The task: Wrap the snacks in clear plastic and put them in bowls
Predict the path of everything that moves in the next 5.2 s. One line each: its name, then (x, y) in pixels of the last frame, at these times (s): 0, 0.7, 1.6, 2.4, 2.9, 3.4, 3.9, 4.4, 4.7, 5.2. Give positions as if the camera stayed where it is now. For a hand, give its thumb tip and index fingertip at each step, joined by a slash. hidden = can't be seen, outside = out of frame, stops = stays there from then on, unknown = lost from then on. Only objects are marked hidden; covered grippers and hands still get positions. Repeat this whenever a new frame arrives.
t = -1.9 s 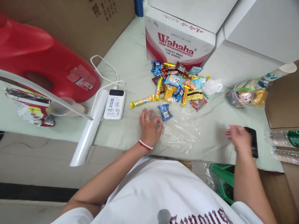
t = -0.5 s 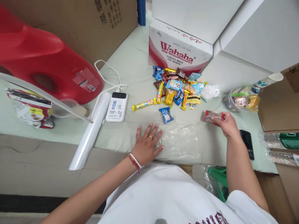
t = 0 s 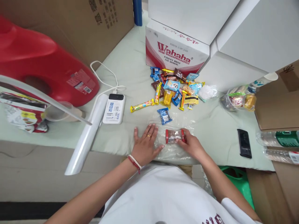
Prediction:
clear plastic sheet: (177, 140) (173, 139) (171, 141) (166, 141) (168, 143) (169, 142) (168, 135) (175, 136) (176, 136) (175, 138)
red-edged snack packet: (175, 136) (165, 134) (167, 136) (167, 136) (167, 136) (167, 136) (174, 140) (179, 139) stops
dark brown snack bar: hidden hidden (169, 92) (170, 136) (170, 141) (173, 139) (175, 133) (179, 130) (177, 133) (175, 143)
left hand: (163, 144)/(160, 128) (156, 146)/(154, 129) (147, 149)/(158, 143) (141, 161)/(154, 154) (145, 157)/(155, 150) (149, 150)/(156, 145) (148, 126)/(145, 122) (177, 134)/(179, 131) (175, 129)/(174, 132) (176, 131)/(174, 133)
right hand: (177, 139)/(180, 130) (170, 135)/(164, 130) (171, 101)/(168, 90) (172, 141)/(171, 129) (173, 144)/(169, 133) (182, 160)/(180, 149) (187, 134)/(187, 138) (190, 133)/(187, 134) (187, 137)/(184, 138) (183, 133)/(180, 136)

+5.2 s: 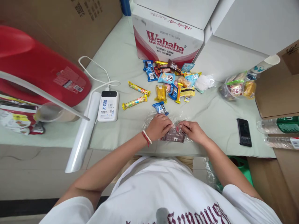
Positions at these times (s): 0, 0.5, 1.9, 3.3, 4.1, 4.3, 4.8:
clear plastic sheet: (173, 132) (169, 128) (161, 133) (162, 133) (153, 127) (146, 123) (190, 126)
red-edged snack packet: (174, 131) (165, 130) (162, 133) (162, 132) (153, 125) (146, 122) (190, 126)
dark brown snack bar: (173, 136) (174, 137) (166, 135) (166, 135) (156, 126) (149, 123) (186, 130)
left hand: (173, 125)/(172, 127) (170, 140)/(176, 138) (157, 127)/(156, 131) (163, 133)/(158, 126) (150, 125)/(147, 123) (148, 121)/(144, 116) (170, 150)/(181, 132)
right hand: (180, 126)/(177, 129) (178, 127)/(175, 131) (174, 143)/(161, 138) (164, 123)/(167, 125) (150, 143)/(143, 138) (161, 137)/(156, 136) (192, 127)/(191, 123)

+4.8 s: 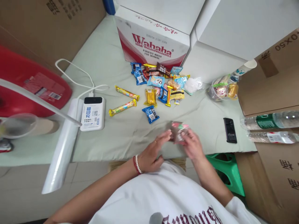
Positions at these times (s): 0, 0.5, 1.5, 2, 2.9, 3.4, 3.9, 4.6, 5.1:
clear plastic sheet: (179, 132) (232, 84) stops
crumpled clear plastic sheet: hidden hidden hidden (194, 84) (183, 113) (173, 107) (167, 109) (131, 131) (132, 134)
white paper bowl: hidden hidden (85, 9) (85, 9) (85, 9) (85, 9) (85, 9) (85, 9) (66, 22)
wad of whitish plastic: hidden hidden (82, 2) (82, 2) (82, 2) (82, 2) (82, 2) (82, 2) (68, 19)
left hand: (161, 155)/(171, 138) (136, 142)/(141, 139) (72, 135)/(60, 130) (111, 139)/(113, 137) (177, 118)/(176, 113) (164, 112)/(162, 115) (167, 120)/(159, 106) (121, 142)/(127, 138) (122, 146)/(128, 140)
right hand: (182, 131)/(181, 127) (240, 83)/(235, 82) (187, 98)/(184, 98) (194, 100)/(192, 99) (179, 117)/(180, 116) (184, 106)/(185, 108) (178, 100)/(181, 103) (171, 64)/(171, 61) (99, 52)/(91, 47)

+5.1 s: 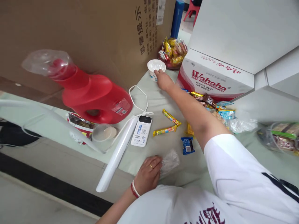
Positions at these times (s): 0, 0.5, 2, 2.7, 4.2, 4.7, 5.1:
crumpled clear plastic sheet: (169, 162) (165, 169) (186, 181) (185, 190) (204, 169) (187, 167) (195, 160)
white paper bowl: (156, 69) (187, 131) (203, 158) (198, 158) outside stops
wad of whitish plastic: (156, 65) (188, 131) (244, 117) (256, 124) stops
left hand: (157, 169)/(164, 166) (164, 145)/(167, 138) (196, 165)/(185, 145) (203, 166)/(190, 148) (202, 166)/(198, 149) (183, 161)/(177, 146) (188, 153)/(183, 151)
right hand: (160, 79)/(156, 74) (191, 142)/(185, 139) (238, 117)/(249, 113) (253, 143)/(266, 131) (263, 166)/(255, 158) (218, 163)/(215, 163) (203, 166)/(201, 165)

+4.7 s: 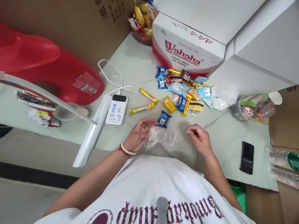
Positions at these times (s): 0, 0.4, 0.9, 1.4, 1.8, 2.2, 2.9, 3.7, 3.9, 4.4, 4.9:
crumpled clear plastic sheet: (160, 138) (169, 132) (164, 132) (150, 140) (150, 140) (151, 141) (152, 140) (164, 141) (162, 141) (163, 140) (161, 135)
translucent pink bowl: (143, 34) (143, 34) (143, 34) (144, 30) (141, 34) (127, 69) (175, 80) (238, 111) (242, 113) (259, 115) (253, 119)
bunch of assorted snack packets: (143, 18) (143, 18) (143, 18) (143, 16) (140, 22) (128, 56) (174, 84) (169, 89) stops
clear bowl of wrapped snacks: (252, 108) (252, 108) (252, 108) (252, 108) (252, 108) (252, 108) (252, 108) (252, 108) (252, 108) (278, 110) (280, 107)
left hand: (154, 132)/(151, 121) (159, 125)/(157, 125) (161, 130)/(158, 131) (138, 137)/(140, 138) (137, 137)/(140, 138) (136, 137)/(140, 137) (137, 134)/(136, 134) (152, 137)/(150, 137) (150, 139)/(148, 139) (151, 137)/(148, 137) (152, 133)/(148, 130)
right hand: (188, 131)/(186, 132) (173, 135)/(173, 135) (169, 126)/(168, 125) (134, 45)/(137, 30) (137, 45)/(138, 38) (137, 84)/(140, 81) (192, 90)/(195, 94) (231, 129)/(235, 132) (231, 129)/(235, 132) (243, 126)/(246, 129) (237, 127)/(240, 129)

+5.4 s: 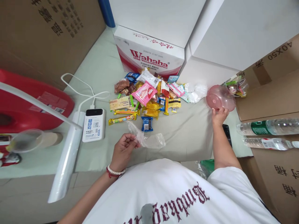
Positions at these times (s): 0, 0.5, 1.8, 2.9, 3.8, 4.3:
crumpled clear plastic sheet: (147, 138) (153, 136) (171, 127) (165, 127) (165, 136) (163, 133)
left hand: (138, 139)/(134, 138) (149, 136)/(147, 129) (157, 125)/(159, 127) (141, 124)/(140, 126) (146, 124)/(142, 129) (142, 133)/(136, 128)
right hand: (213, 108)/(217, 109) (156, 140)/(157, 132) (183, 118)/(186, 117) (185, 117)/(187, 119) (188, 112)/(189, 113) (186, 129)/(188, 121)

